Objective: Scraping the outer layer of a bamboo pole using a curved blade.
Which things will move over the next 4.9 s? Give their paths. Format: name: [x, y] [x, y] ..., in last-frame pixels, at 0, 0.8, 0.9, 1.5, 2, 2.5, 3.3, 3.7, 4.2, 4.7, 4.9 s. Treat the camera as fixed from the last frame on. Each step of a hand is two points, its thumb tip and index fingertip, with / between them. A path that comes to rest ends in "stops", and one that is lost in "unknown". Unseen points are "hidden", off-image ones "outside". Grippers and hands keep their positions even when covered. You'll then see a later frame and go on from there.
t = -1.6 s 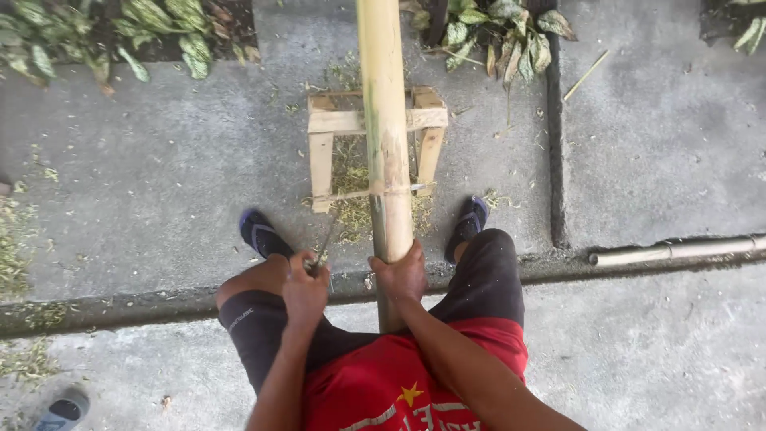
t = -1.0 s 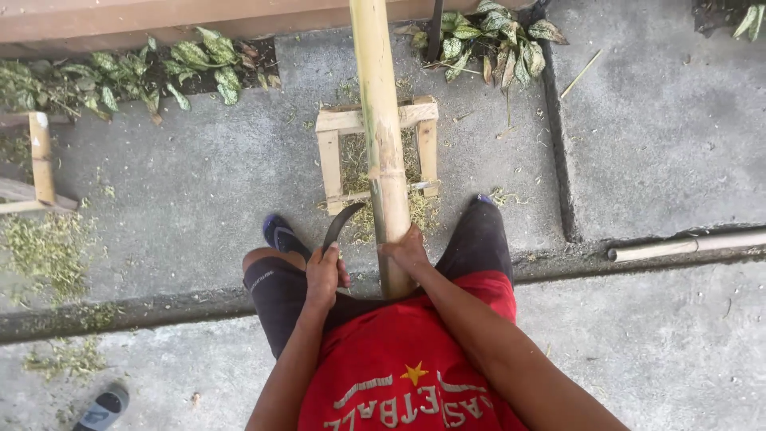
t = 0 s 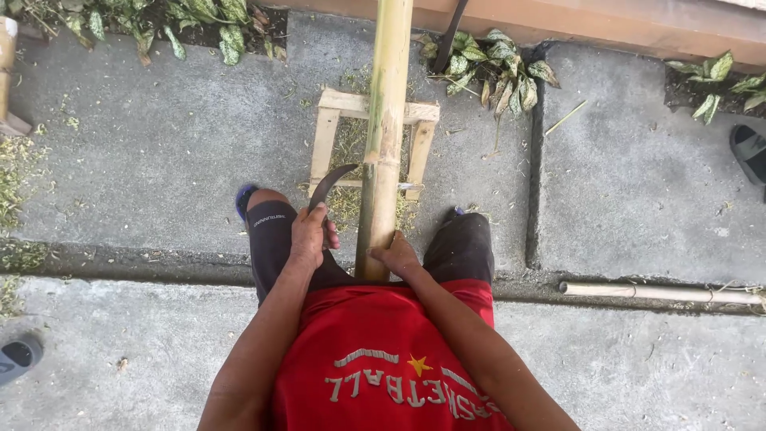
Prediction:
curved dark blade (sickle): [327, 182] [337, 179] [339, 181] [364, 198] [379, 168] [378, 155] [378, 171] [377, 186] [378, 156] stops
thick bamboo pole: [383, 138] [391, 145] [390, 148] [382, 181] stops
left hand: [323, 205]/[326, 211] [322, 208]/[321, 217] [324, 209]/[321, 218] [346, 213]/[341, 224] [359, 175]/[352, 183] [362, 160]/[354, 167] [364, 175]/[355, 183] [361, 190]/[353, 198] [363, 160]/[356, 170] [367, 150]/[360, 160] [367, 155]/[360, 165]
right hand: [368, 253]/[397, 234] [374, 254]/[401, 243] [373, 254]/[400, 241] [395, 202]/[400, 185] [407, 172]/[407, 169] [403, 156]/[408, 156] [404, 171]/[410, 172] [402, 185]/[408, 184] [404, 153]/[408, 152] [398, 144]/[408, 151] [397, 149]/[408, 159]

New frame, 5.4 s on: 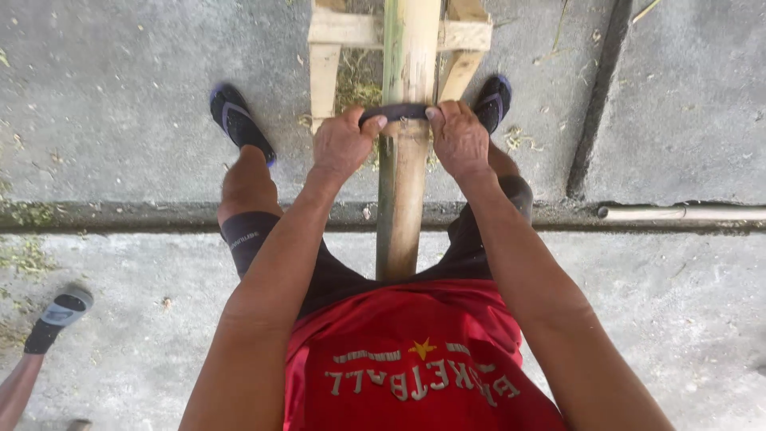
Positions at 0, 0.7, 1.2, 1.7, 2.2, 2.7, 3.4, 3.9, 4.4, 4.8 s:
curved dark blade (sickle): [395, 111] [394, 68] [400, 72] [401, 77] [397, 135] [401, 66] [390, 75] [399, 86] [400, 119] [401, 122]
left hand: [382, 118]/[371, 130] [370, 77]/[359, 90] [377, 89]/[365, 104] [380, 89]/[365, 102] [377, 144]/[362, 151] [376, 79]/[361, 93] [366, 89]/[354, 102] [372, 106]/[359, 116] [377, 128]/[364, 138] [377, 129]/[365, 139]
right hand: [431, 104]/[442, 116] [440, 63]/[448, 70] [440, 71]/[444, 71] [441, 71]/[445, 65] [433, 132]/[438, 133] [441, 60]/[445, 52] [433, 69]/[436, 71] [446, 88]/[442, 85] [444, 111]/[449, 113] [447, 108]/[451, 113]

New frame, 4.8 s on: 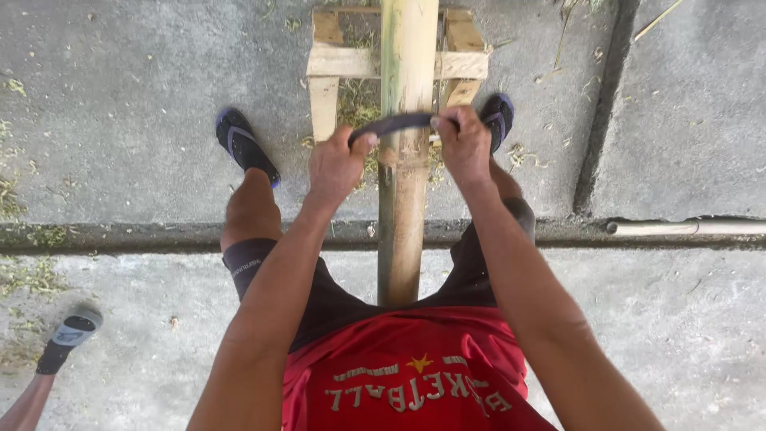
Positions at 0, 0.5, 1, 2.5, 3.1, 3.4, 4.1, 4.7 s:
curved dark blade (sickle): [394, 123] [395, 116] [397, 130] [400, 107] [397, 72] [396, 92] [392, 113] [395, 111]
left hand: [370, 131]/[358, 141] [372, 127]/[362, 137] [373, 138]/[360, 145] [376, 129]/[362, 138] [376, 85]/[366, 100] [374, 96]/[366, 106] [371, 131]/[361, 137] [373, 123]/[363, 135]
right hand: [440, 109]/[445, 114] [439, 111]/[446, 114] [440, 124]/[447, 128] [442, 117]/[448, 121] [457, 66]/[456, 73] [452, 82]/[455, 85] [448, 111]/[448, 116] [448, 104]/[449, 108]

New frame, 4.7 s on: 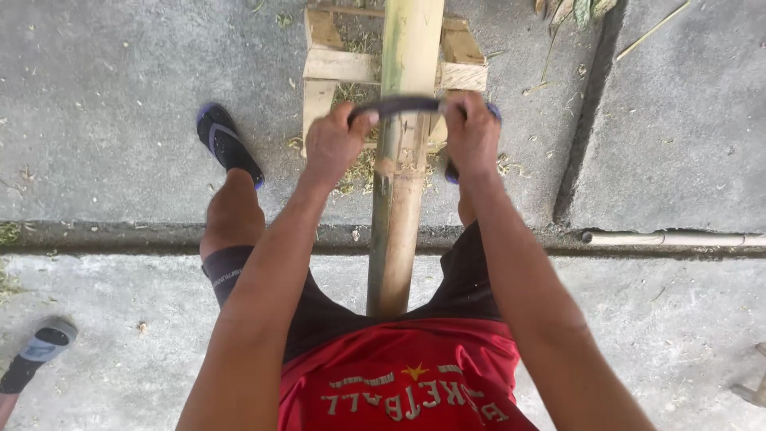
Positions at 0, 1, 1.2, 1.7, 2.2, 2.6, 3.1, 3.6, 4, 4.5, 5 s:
curved dark blade (sickle): [397, 104] [398, 84] [394, 132] [395, 111] [392, 124] [398, 118] [398, 94] [394, 107] [389, 135] [390, 122] [391, 106]
left hand: [374, 114]/[362, 127] [374, 111]/[362, 122] [370, 138]/[362, 149] [372, 121]/[359, 134] [371, 131]/[361, 142] [375, 124]/[363, 133] [372, 108]/[361, 119] [366, 115]/[355, 125] [366, 131]/[359, 131] [368, 129]/[359, 142] [366, 123]/[358, 130]
right hand: [451, 101]/[452, 105] [452, 79]/[456, 86] [447, 135]/[445, 143] [448, 112]/[452, 118] [439, 122]/[445, 123] [450, 122]/[452, 129] [444, 97]/[450, 100] [452, 106]/[449, 115] [440, 136]/[444, 141] [444, 125]/[445, 130] [442, 106]/[444, 110]

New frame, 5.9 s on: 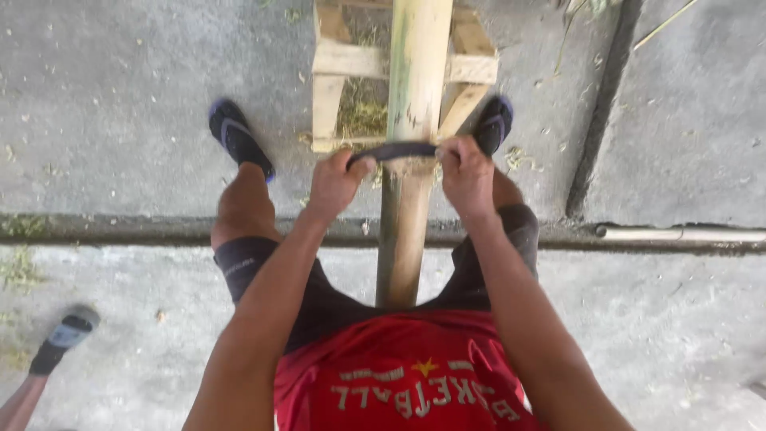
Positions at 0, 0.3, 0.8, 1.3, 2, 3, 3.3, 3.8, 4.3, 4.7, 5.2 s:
curved dark blade (sickle): [395, 150] [393, 142] [394, 122] [400, 128] [407, 133] [402, 110] [403, 95] [410, 106] [412, 132] [397, 96] [422, 148]
thick bamboo pole: [408, 160] [408, 160] [408, 160] [418, 163] [415, 178] stops
left hand: [371, 157]/[361, 163] [369, 145]/[358, 157] [370, 131]/[361, 141] [364, 137]/[365, 147] [377, 142]/[374, 149] [375, 136]/[377, 141] [373, 119]/[366, 126] [374, 129]/[371, 134] [387, 142]/[382, 151] [363, 122]/[359, 130] [384, 157]/[379, 165]
right hand: [450, 146]/[446, 149] [451, 133]/[444, 143] [451, 118]/[447, 128] [386, 229]/[437, 207] [378, 243]/[428, 222] stops

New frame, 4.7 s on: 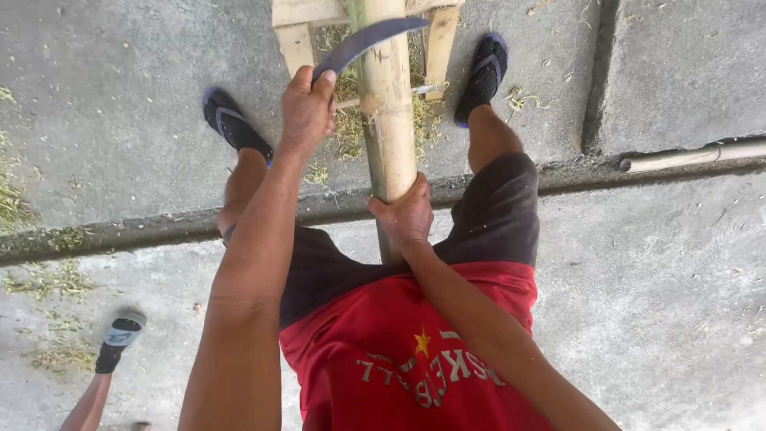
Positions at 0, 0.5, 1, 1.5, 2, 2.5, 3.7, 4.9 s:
curved dark blade (sickle): [363, 40] [399, 93] [385, 77] [375, 57] [368, 42] [399, 91] [375, 56] [377, 37]
left hand: [332, 75]/[331, 85] [360, 109]/[359, 119] [353, 91]/[350, 100] [343, 83]/[343, 89] [337, 84]/[343, 93] [360, 111]/[359, 120] [345, 81]/[350, 87] [343, 75]/[342, 84]

